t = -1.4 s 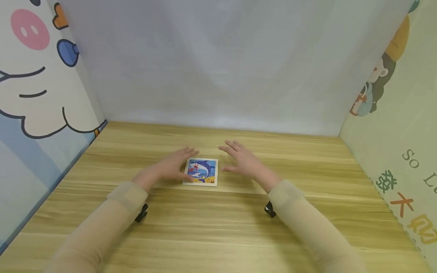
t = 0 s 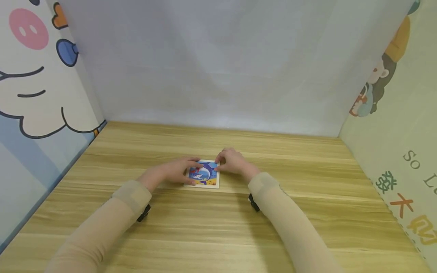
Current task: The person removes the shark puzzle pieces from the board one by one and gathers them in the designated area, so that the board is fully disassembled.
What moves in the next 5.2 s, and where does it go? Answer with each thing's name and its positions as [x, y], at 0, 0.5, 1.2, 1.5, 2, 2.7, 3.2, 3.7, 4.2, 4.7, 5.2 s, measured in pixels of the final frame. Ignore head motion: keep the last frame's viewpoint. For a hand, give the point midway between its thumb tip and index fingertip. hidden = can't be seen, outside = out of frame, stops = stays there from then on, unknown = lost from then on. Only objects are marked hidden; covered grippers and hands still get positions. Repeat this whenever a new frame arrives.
light blue corner puzzle piece: [214, 165] [214, 164] [214, 164] [220, 160] [240, 155] [263, 158] [267, 161] stops
right hand: [213, 165] [213, 163] [215, 161] [220, 157] [240, 152] [261, 155] [265, 158] [265, 158] [258, 154] [240, 150] [220, 154]

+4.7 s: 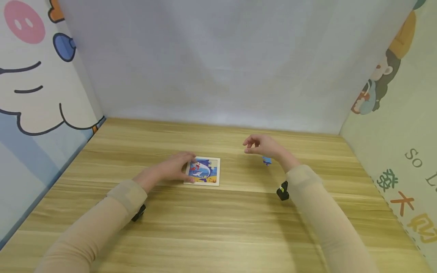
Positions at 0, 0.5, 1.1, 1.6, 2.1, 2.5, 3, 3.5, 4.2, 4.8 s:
dark blue shark fin puzzle piece: [204, 163] [204, 163] [204, 163] [204, 163] [204, 162] [204, 161] [204, 160] [211, 156] [232, 153] [248, 158]
right hand: [240, 148] [220, 151] [210, 162] [209, 163] [209, 161] [209, 161] [208, 159] [215, 154] [234, 150] [249, 154]

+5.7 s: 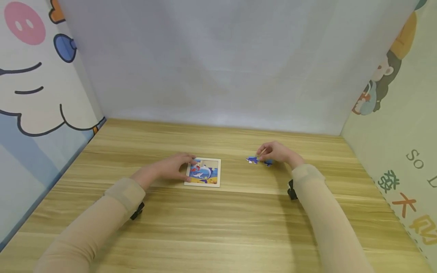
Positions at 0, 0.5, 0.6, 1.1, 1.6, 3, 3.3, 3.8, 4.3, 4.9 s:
right hand: [254, 155] [247, 150] [245, 149] [231, 147] [211, 152] [199, 165] [199, 164] [197, 160] [197, 158] [201, 154]

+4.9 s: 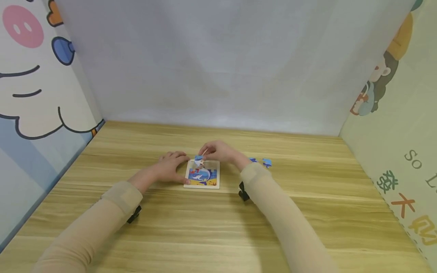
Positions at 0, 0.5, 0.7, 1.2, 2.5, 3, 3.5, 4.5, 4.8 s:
blue and white corner puzzle piece: [199, 159] [209, 155] [215, 154] [230, 157] [236, 160] stops
right hand: [199, 156] [209, 152] [215, 151] [229, 153] [233, 152] [227, 151] [216, 161] [212, 172] [212, 172]

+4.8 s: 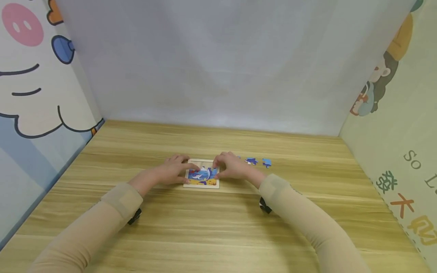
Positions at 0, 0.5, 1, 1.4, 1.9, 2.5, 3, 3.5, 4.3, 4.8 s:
blue puzzle piece with shark body stripe: [212, 172] [212, 172] [212, 172] [212, 172] [212, 172] [221, 168] [239, 162] [263, 169] [268, 177] [269, 177]
right hand: [212, 171] [212, 168] [212, 168] [212, 168] [213, 167] [222, 164] [241, 161] [261, 166] [265, 173] [263, 168]

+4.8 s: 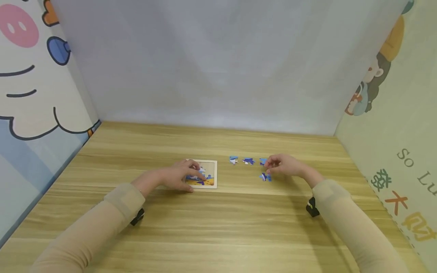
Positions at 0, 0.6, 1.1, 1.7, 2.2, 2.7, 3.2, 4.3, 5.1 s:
blue and white shark belly puzzle piece: [202, 171] [202, 171] [202, 171] [202, 171] [199, 173] [199, 173] [201, 171] [224, 162] [251, 170]
left hand: [198, 182] [196, 175] [191, 164] [190, 166] [192, 167] stops
right hand: [260, 168] [242, 160] [219, 161] [200, 168] [200, 171] [200, 171] [200, 167] [222, 157] [247, 164]

